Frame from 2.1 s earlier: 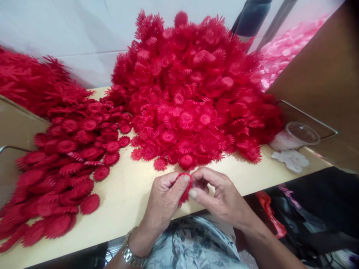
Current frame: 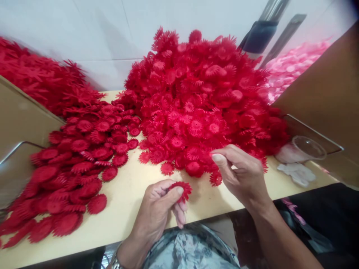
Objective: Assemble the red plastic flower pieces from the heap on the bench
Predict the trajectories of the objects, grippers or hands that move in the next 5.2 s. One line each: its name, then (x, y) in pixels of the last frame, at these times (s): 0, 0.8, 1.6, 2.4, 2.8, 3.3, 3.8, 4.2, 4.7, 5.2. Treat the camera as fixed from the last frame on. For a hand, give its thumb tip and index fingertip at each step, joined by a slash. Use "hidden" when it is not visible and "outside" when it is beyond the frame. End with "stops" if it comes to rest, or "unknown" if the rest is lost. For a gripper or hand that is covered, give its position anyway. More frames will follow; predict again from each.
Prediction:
stack of red fringed flower pieces: (181, 191) (186, 186) (187, 185) (195, 191) (203, 191) (178, 188) (198, 184) (204, 185) (182, 151) (194, 179)
red fringed flower piece: hidden hidden hidden hidden hidden (225, 176) (224, 181) (227, 190) hidden hidden
left hand: (186, 185)/(183, 198) (194, 188)/(191, 193) (191, 181)/(185, 183) (200, 184)/(195, 190) (204, 187)/(200, 197) (179, 182)/(176, 185) (212, 183)/(212, 182) (204, 179)/(201, 187) (197, 147)/(193, 139) (199, 172)/(197, 170)
right hand: (212, 156)/(209, 157) (197, 184)/(196, 192) (226, 155)/(222, 152) (209, 180)/(209, 195) (200, 208)/(202, 196) (229, 178)/(228, 182) (212, 188)/(226, 193) (227, 186)/(228, 193) (223, 154)/(218, 142) (222, 171)/(212, 168)

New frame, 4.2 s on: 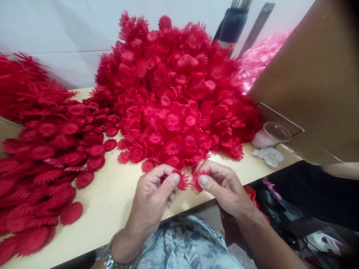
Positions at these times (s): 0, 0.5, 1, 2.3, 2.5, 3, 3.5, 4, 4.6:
stack of red fringed flower pieces: (178, 179) (154, 148) (168, 175) (176, 185) (178, 190) (179, 181) (180, 185) (178, 183) (182, 179)
left hand: (178, 174)/(176, 182) (168, 142)/(167, 134) (173, 168)/(172, 165) (181, 171)/(176, 184) (182, 171)/(178, 188) (180, 180)/(174, 185) (179, 178)/(178, 188) (171, 175)/(169, 181) (188, 179)/(186, 175)
right hand: (198, 178)/(201, 184) (197, 147)/(193, 135) (194, 164)/(185, 161) (194, 167)/(194, 167) (179, 183)/(185, 184) (208, 152)/(205, 149) (182, 182)/(185, 188) (204, 168)/(202, 172) (194, 174)/(191, 184)

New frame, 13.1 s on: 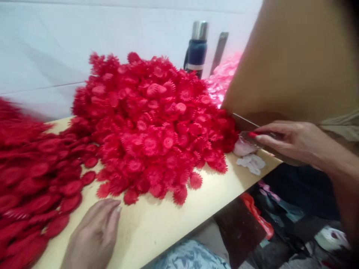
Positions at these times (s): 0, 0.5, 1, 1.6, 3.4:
left hand: (121, 213)/(122, 207) (158, 217)/(167, 199) (180, 188)/(194, 177) (203, 201)/(203, 178) (129, 190)/(137, 216)
right hand: (257, 139)/(255, 135) (258, 138)/(255, 132) (258, 137)/(253, 133) (261, 136)/(255, 133) (188, 208)/(177, 205)

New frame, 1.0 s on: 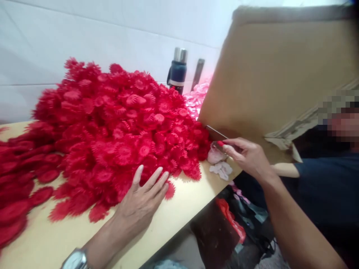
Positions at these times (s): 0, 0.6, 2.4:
left hand: (156, 199)/(171, 186) (178, 211)/(179, 187) (95, 204)/(101, 234)
right hand: (224, 147)/(221, 143) (226, 146)/(223, 144) (157, 217)/(145, 215)

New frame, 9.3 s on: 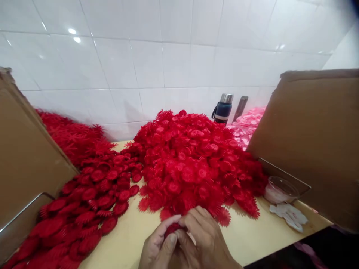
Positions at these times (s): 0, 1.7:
right hand: (182, 227)/(182, 233) (187, 142)/(190, 141)

